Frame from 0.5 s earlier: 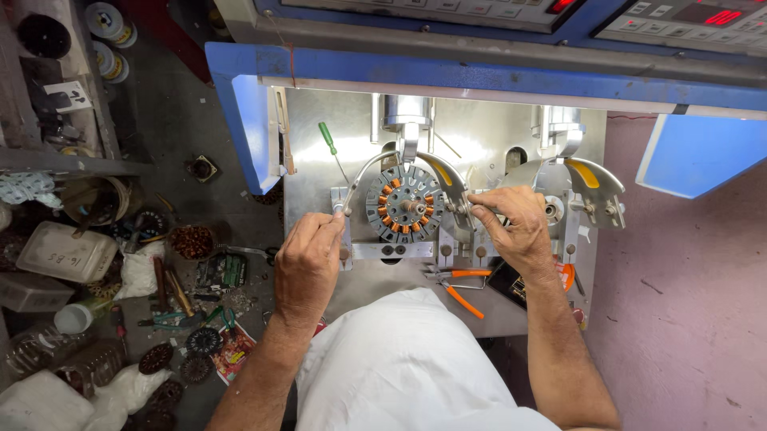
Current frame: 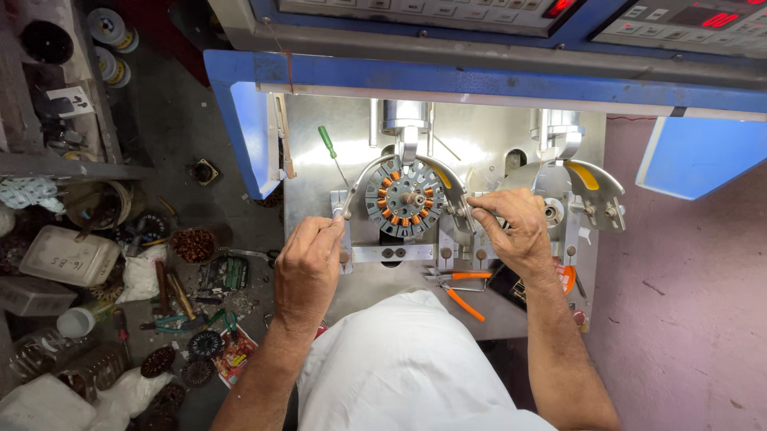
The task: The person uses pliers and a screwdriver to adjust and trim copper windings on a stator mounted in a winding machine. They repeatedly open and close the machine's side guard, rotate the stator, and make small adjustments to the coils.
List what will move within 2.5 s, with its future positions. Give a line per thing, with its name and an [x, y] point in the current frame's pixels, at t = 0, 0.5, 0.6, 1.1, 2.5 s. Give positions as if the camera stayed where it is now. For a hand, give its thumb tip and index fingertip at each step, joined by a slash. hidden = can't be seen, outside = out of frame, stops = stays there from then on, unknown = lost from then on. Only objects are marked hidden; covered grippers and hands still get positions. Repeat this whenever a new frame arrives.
left hand: [341, 229]/[340, 223] [341, 225]/[340, 218] [341, 225]/[341, 217] [340, 230]/[339, 211] [346, 277]/[331, 238]

